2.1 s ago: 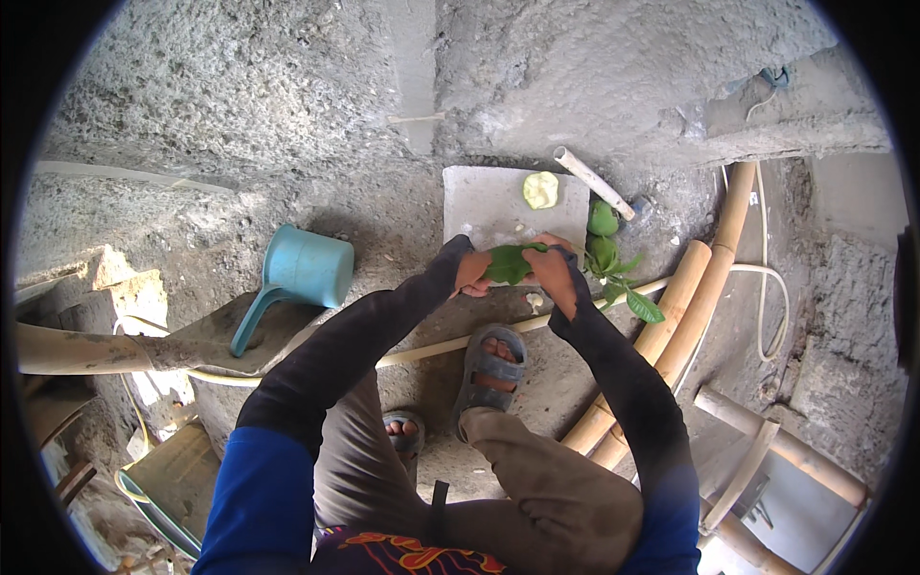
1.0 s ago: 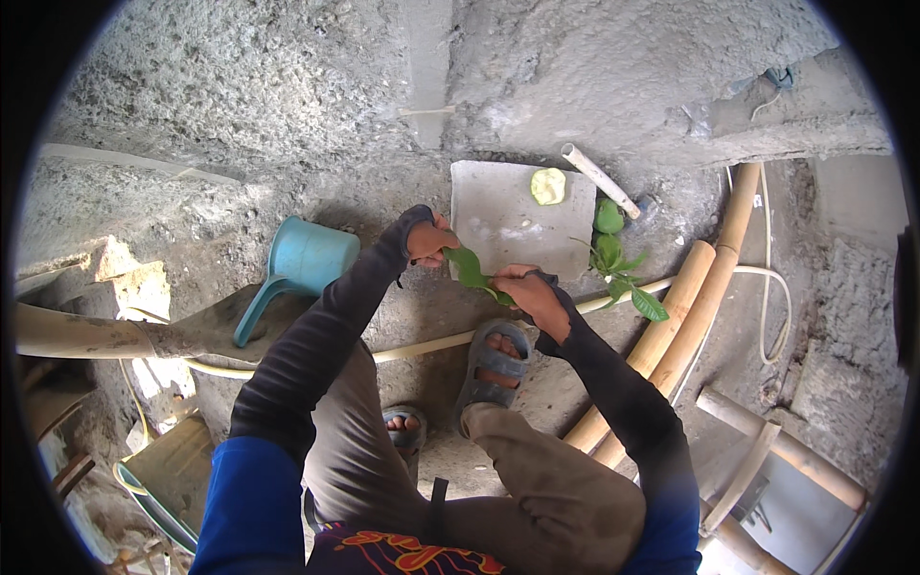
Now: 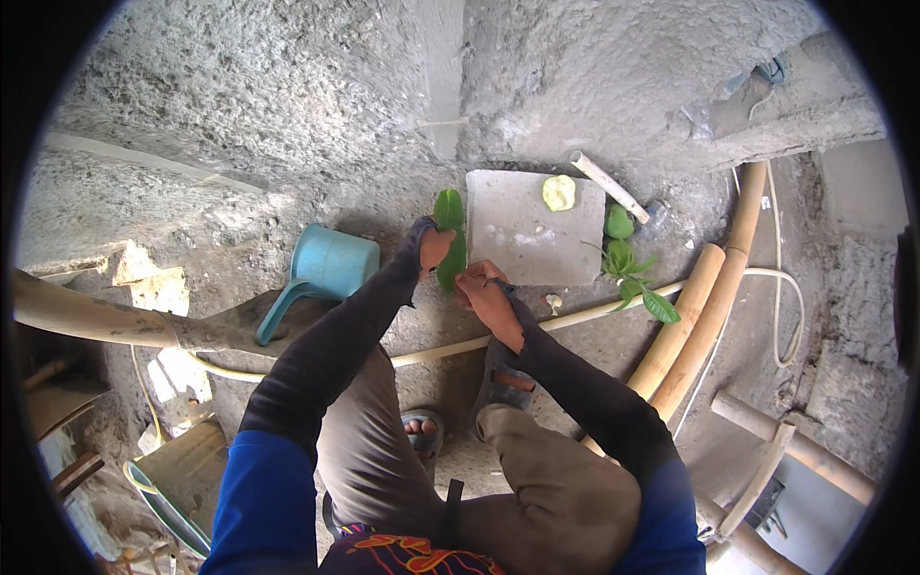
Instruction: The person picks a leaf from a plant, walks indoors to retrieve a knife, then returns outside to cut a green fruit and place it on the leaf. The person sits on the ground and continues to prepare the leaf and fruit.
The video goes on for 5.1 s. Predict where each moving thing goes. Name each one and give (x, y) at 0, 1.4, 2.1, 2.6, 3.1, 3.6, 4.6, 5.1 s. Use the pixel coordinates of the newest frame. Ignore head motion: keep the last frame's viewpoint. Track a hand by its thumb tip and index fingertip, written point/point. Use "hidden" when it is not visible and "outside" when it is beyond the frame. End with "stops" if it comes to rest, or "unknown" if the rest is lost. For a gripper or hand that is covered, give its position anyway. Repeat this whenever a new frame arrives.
right hand: (466, 276)/(469, 275) (512, 261)/(531, 233) (487, 264)/(494, 226) (537, 262)/(544, 236) (537, 254)/(546, 229) (485, 269)/(484, 231) (484, 269)/(494, 230) (494, 275)/(509, 235)

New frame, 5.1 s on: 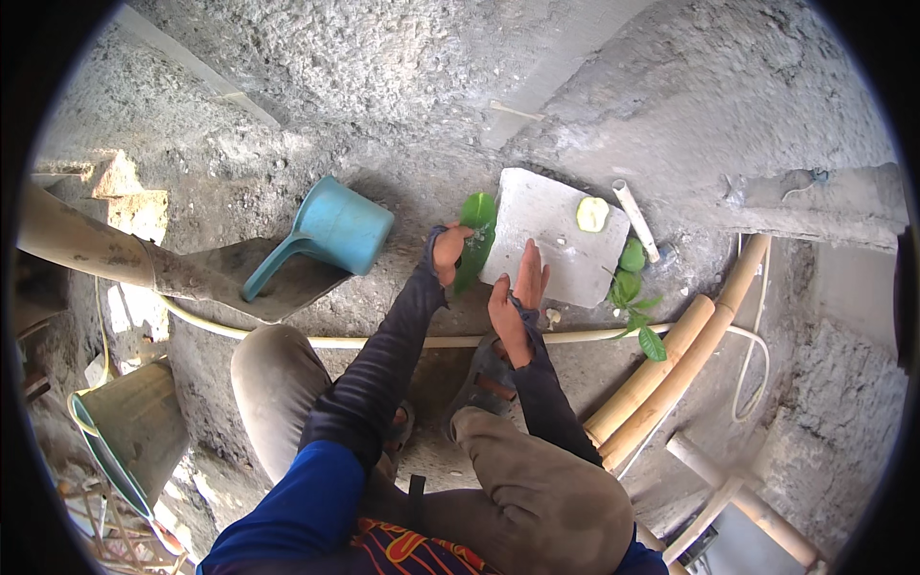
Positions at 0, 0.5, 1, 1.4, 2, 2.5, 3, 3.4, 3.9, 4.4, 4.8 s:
right hand: (507, 277)/(534, 242) (477, 277)/(524, 245) (459, 276)/(499, 240) (467, 273)/(503, 238) (482, 275)/(523, 246) (491, 267)/(535, 241) (515, 272)/(560, 252) (521, 268)/(566, 248) (516, 277)/(562, 256) (486, 274)/(530, 245) (471, 265)/(512, 229)

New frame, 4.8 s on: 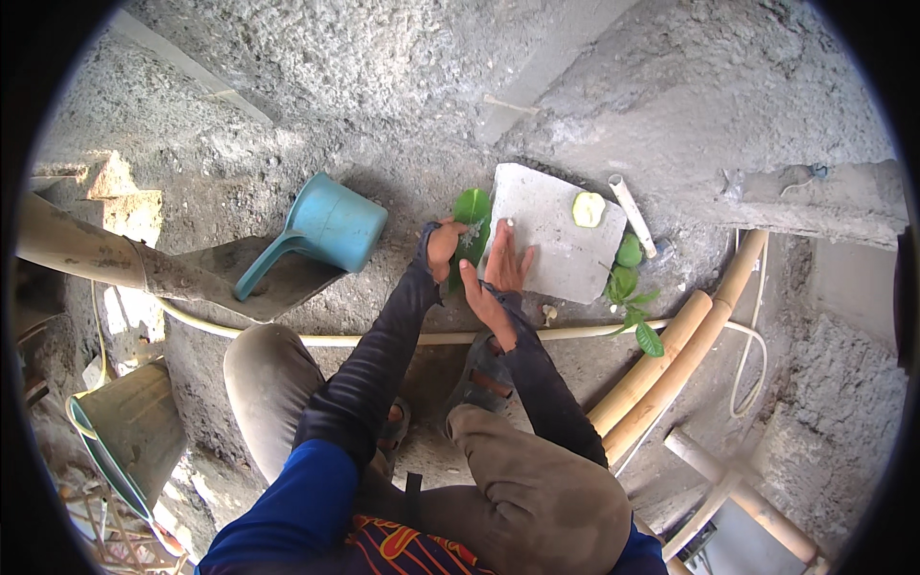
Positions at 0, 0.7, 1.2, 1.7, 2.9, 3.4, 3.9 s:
large green leaf: (471, 230) (465, 222) (506, 232) (525, 227) stops
left hand: (461, 230)/(467, 225) (456, 213)/(470, 209) (496, 223)/(506, 218) (508, 222)/(504, 232) (456, 400)/(462, 376) (426, 416)/(428, 392) (427, 412)/(429, 385)
right hand: (466, 261)/(507, 224) (511, 273)/(509, 274) (526, 260)/(522, 259) (550, 249)/(551, 248) (534, 336)/(537, 321) (543, 420)/(512, 442) (583, 361)/(566, 368)

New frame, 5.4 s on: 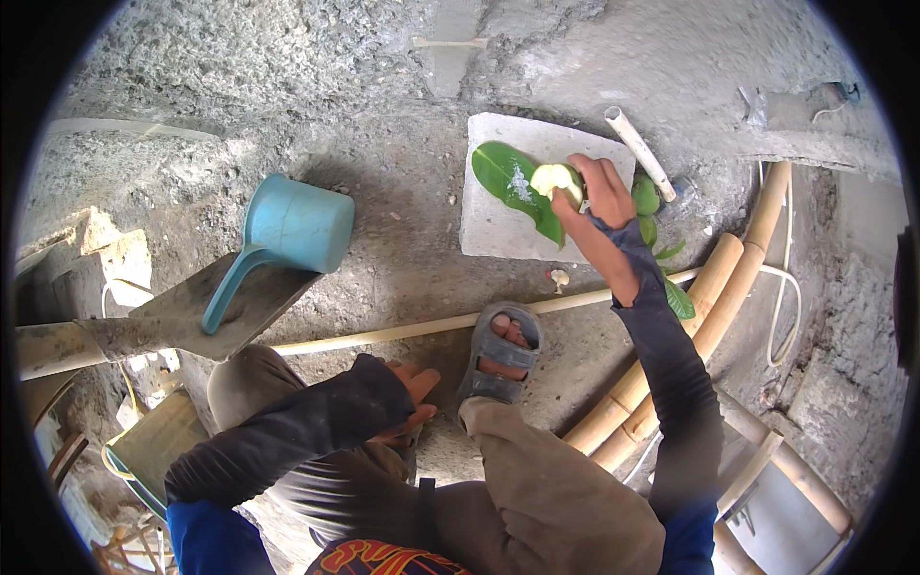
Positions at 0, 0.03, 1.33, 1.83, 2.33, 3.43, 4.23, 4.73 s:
cut green fruit piece: (556, 184) (552, 181) (561, 215) (553, 472) (562, 533) (489, 355) (495, 335) (570, 535)
right hand: (564, 190)/(577, 161) (560, 191)/(572, 162) (577, 207)/(558, 194) (566, 467)/(531, 381) (588, 546)/(546, 482) (503, 359)/(481, 310) (513, 349)/(502, 296) (578, 508)/(613, 465)

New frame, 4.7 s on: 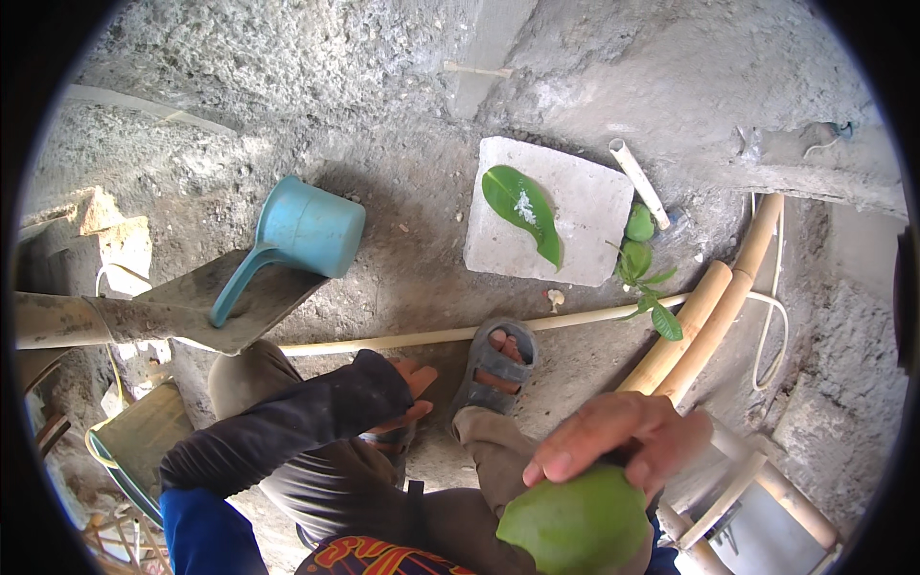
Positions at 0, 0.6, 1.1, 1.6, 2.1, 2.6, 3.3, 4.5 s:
cut green fruit piece: (575, 526) (579, 555) (545, 362) (453, 356) (436, 369) (423, 362) (431, 359) (555, 219)
left hand: (426, 412)/(428, 375) (427, 409)/(430, 373) (438, 331)/(425, 343) (480, 360)/(485, 305) (398, 272)/(395, 298) (431, 300)/(457, 297) (434, 302)/(461, 318) (433, 377)/(427, 345)
right hand: (580, 505)/(614, 462) outside (533, 379)/(575, 325) (464, 377)/(461, 334) (449, 373)/(438, 335) (444, 363)/(439, 335) (450, 360)/(446, 334) (556, 230)/(570, 209)

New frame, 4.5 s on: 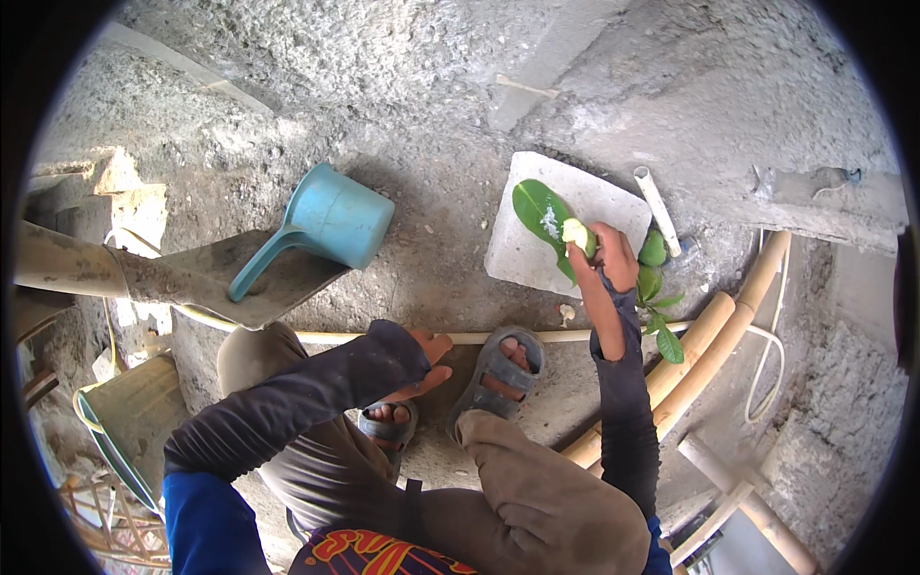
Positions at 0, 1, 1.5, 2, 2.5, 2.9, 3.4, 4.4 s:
cut green fruit piece: (578, 236) (574, 224) (562, 274) (568, 557) (565, 553) (613, 463) (573, 235) (593, 246)
right hand: (578, 247)/(593, 228) (576, 233)/(588, 214) (574, 285)/(581, 251) outside outside (631, 474)/(671, 427) (570, 243)/(589, 235) (602, 252)/(599, 250)

